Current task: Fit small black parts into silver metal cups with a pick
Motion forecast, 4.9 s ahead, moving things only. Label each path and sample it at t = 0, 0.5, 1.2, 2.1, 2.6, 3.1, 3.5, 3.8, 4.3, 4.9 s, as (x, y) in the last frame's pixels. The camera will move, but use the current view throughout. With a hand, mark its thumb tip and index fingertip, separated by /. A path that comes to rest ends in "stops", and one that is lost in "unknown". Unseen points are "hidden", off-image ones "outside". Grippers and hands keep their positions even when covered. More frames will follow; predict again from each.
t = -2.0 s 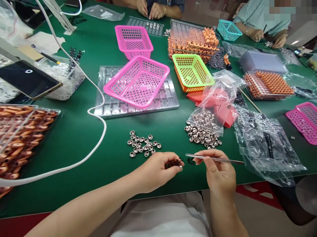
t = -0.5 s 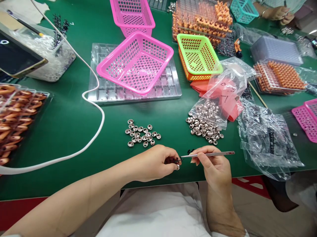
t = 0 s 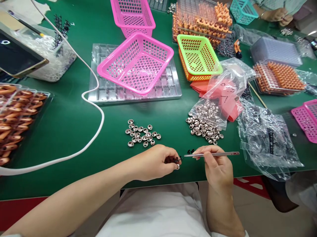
metal tweezers: (212, 155) (218, 155) (197, 159) (207, 150) (206, 154) (205, 153) (205, 152) (205, 152) (206, 153) (213, 165)
silver metal cup: (177, 167) (179, 170) (179, 172) (177, 162) (176, 160) (176, 160) (176, 159) (176, 159) (178, 163) (179, 172)
left hand: (179, 167)/(181, 169) (182, 172)/(182, 172) (181, 174)/(181, 174) (179, 162)/(180, 165) (178, 159)/(178, 163) (178, 160)/(179, 163) (177, 158)/(179, 161) (175, 158)/(178, 160) (180, 164)/(180, 165) (180, 175)/(184, 174)
right hand: (206, 151)/(202, 153) (215, 151)/(200, 148) (187, 157)/(185, 162) (199, 150)/(200, 145) (195, 153)/(195, 150) (194, 151)/(194, 150) (195, 151)/(195, 150) (195, 150)/(195, 150) (196, 152)/(197, 151) (202, 165)/(203, 164)

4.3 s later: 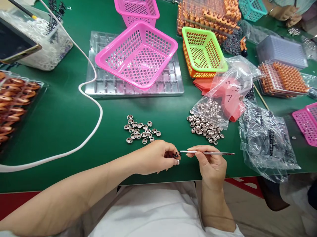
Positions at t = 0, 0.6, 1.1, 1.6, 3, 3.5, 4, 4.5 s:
metal tweezers: (207, 153) (214, 165) (208, 170) (212, 171) (215, 163) (213, 160) (211, 157) (212, 156)
black plastic sprue of small parts: (172, 155) (176, 163) (176, 160) (175, 156) (173, 142) (172, 142) (173, 143) (172, 145)
silver metal cup: (177, 162) (178, 171) (179, 169) (179, 169) (181, 150) stops
left hand: (179, 163)/(179, 164) (180, 175)/(184, 173) (180, 172)/(184, 171) (181, 172)/(185, 171) (185, 152)/(186, 148) (185, 153)/(186, 149) stops
right hand: (197, 151)/(197, 150) (202, 164)/(203, 163) (198, 166)/(201, 166) (197, 164)/(200, 163) (204, 161)/(207, 158) (203, 157)/(205, 156) (201, 155)/(204, 153) (203, 153)/(204, 153)

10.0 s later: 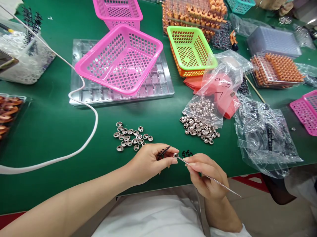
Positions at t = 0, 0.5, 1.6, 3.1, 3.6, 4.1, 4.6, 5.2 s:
metal tweezers: (209, 177) (209, 176) (208, 180) (206, 179) (207, 179) (207, 178) (205, 180) (207, 186)
right hand: (191, 169)/(191, 167) (191, 169)/(191, 166) (191, 170)/(190, 167) (189, 170)/(187, 168) (190, 171)/(189, 168) (190, 169)/(188, 167) (190, 172)/(186, 169) (190, 175)/(186, 173)

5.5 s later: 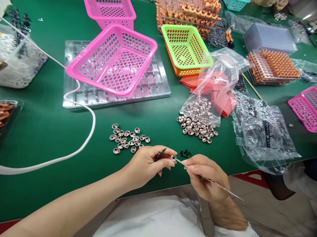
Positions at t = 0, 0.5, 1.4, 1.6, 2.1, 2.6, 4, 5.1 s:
metal tweezers: (210, 180) (208, 179) (213, 170) (215, 167) (210, 168) (209, 168) (219, 162) (193, 129)
black plastic sprue of small parts: (159, 155) (159, 157) (158, 155) (159, 157) (159, 158) (159, 158) (142, 139) (177, 144)
silver metal cup: (173, 159) (174, 159) (175, 160) (174, 160) (175, 160) (174, 160) (149, 138) hidden
left hand: (174, 162)/(176, 158) (174, 162)/(176, 159) (175, 165)/(178, 160) (175, 164)/(179, 159) (175, 163)/(178, 159) (175, 163)/(178, 159) (146, 142)/(150, 136) (183, 148)/(184, 149)
right hand: (191, 173)/(191, 170) (190, 171)/(188, 170) (196, 167)/(199, 166) (198, 165)/(200, 164) (191, 167)/(192, 164) (190, 166)/(191, 164) (203, 157)/(203, 157) (195, 133)/(194, 133)

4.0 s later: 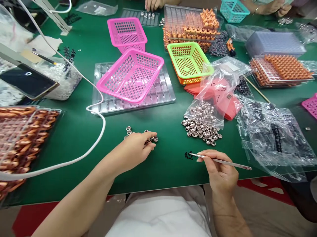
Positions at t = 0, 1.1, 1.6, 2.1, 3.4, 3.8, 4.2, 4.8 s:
metal tweezers: (221, 161) (196, 132) (202, 139) (208, 146) (196, 158) (223, 157) (218, 156) (200, 157)
black plastic sprue of small parts: (150, 140) (181, 145) (180, 146) (176, 143) (173, 148) (172, 147) (172, 147) (173, 149)
silver metal cup: hidden hidden (194, 136) (198, 143) (182, 154) stops
left hand: (153, 143)/(156, 138) (186, 148)/(187, 150) (185, 150)/(184, 149) (181, 146)/(181, 144) (184, 158)/(185, 155) (184, 159)/(184, 154) (184, 157)/(183, 153) (184, 156)/(186, 150)
right hand: (205, 157)/(205, 157) (198, 135)/(197, 135) (198, 135)/(195, 136) (202, 145)/(198, 142) (187, 154)/(187, 152) (227, 154)/(207, 153) (219, 156)/(205, 156) (188, 156)/(184, 155)

